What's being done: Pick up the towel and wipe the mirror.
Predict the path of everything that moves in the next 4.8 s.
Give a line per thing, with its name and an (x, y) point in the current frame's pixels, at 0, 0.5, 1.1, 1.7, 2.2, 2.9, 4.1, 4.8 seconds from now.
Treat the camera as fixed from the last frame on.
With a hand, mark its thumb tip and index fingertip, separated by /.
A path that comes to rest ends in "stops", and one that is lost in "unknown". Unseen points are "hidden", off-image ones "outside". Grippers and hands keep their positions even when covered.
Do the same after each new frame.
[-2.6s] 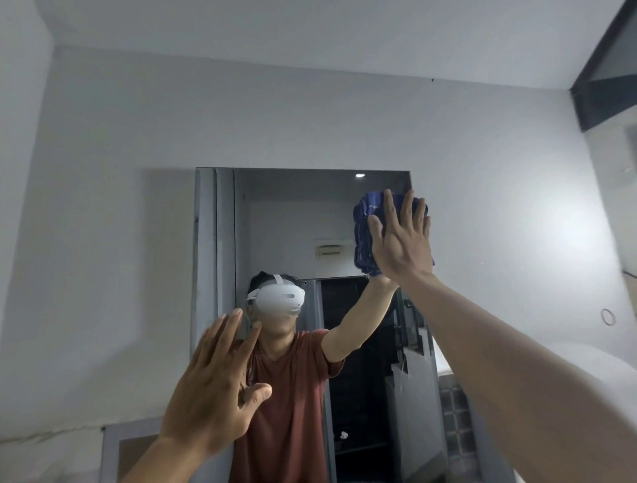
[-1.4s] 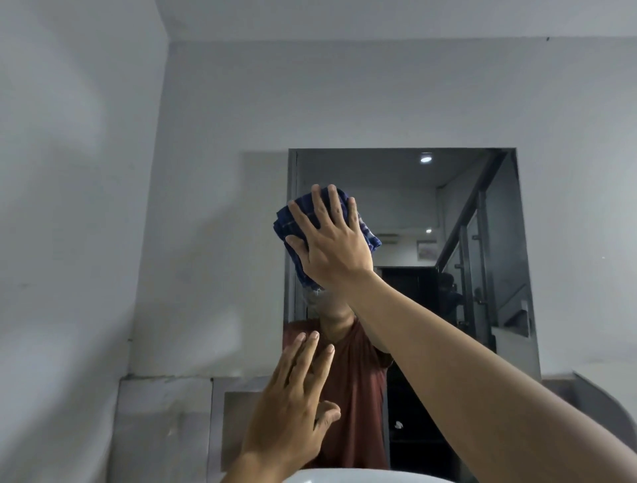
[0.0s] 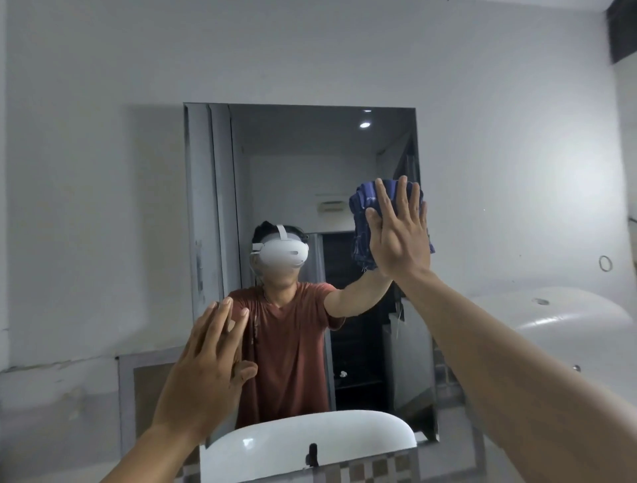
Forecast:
blue plaid towel: (390, 223) (382, 260) (288, 258) (253, 303) (312, 304) (384, 285) (339, 346) (249, 377)
left hand: (256, 364)/(239, 313) (254, 383)/(238, 332) (254, 424)/(240, 363) (252, 427)/(237, 367) (253, 407)/(238, 365) (277, 341)/(267, 294) (252, 293)/(253, 248) (246, 290)/(248, 244)
right hand: (376, 209)/(384, 181) (361, 246)/(373, 226) (252, 259)/(262, 222) (229, 317)/(212, 289) (285, 311)/(278, 277) (361, 276)/(369, 244) (312, 340)/(327, 308) (220, 389)/(218, 355)

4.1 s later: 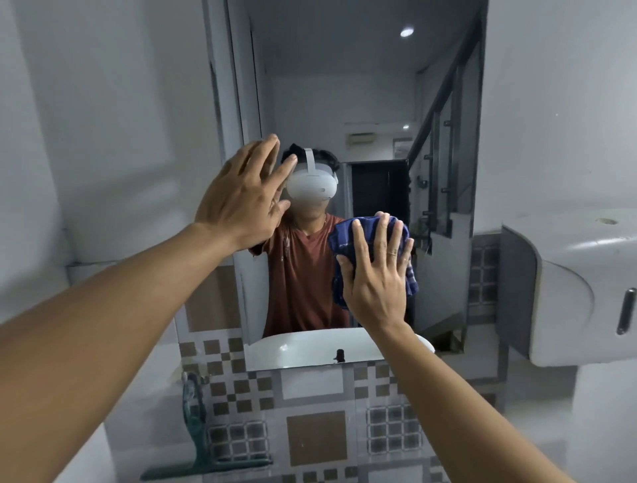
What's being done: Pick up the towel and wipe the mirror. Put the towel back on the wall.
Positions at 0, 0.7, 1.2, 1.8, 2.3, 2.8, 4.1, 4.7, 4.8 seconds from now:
blue plaid towel: (372, 259) (284, 283) (334, 306) (422, 281) (427, 334) (377, 339) (251, 357) (190, 358) (183, 352)
left hand: (286, 202)/(285, 154) (279, 200)/(280, 150) (282, 230)/(278, 185) (291, 247)/(288, 200) (291, 248)/(287, 200) (281, 239)/(275, 190) (217, 260)/(215, 231) (161, 338)/(152, 338) (147, 330)/(133, 331)
right hand: (345, 252)/(361, 222) (258, 292)/(254, 262) (308, 316)/(303, 284) (404, 274)/(418, 244) (409, 328)/(429, 297) (351, 346)/(354, 311) (237, 377)/(214, 350) (194, 317)/(179, 308) (203, 308)/(181, 298)

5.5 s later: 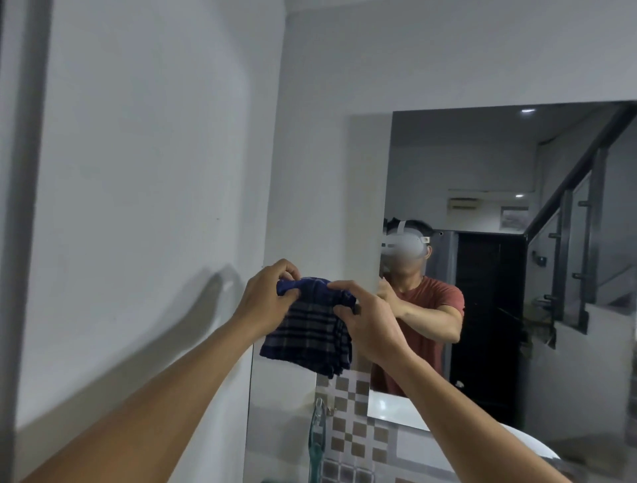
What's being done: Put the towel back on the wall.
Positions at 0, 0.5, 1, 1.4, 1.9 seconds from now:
blue plaid towel: (310, 325) (302, 315) (293, 314) (293, 328) (291, 333)
left hand: (298, 289)/(299, 283) (287, 288)/(296, 282) (272, 279)/(284, 277) (273, 298)/(285, 299) (277, 301)/(291, 291)
right hand: (337, 306)/(327, 284) (331, 302)/(313, 279) (317, 298)/(306, 283) (317, 311)/(307, 305) (298, 318)/(296, 307)

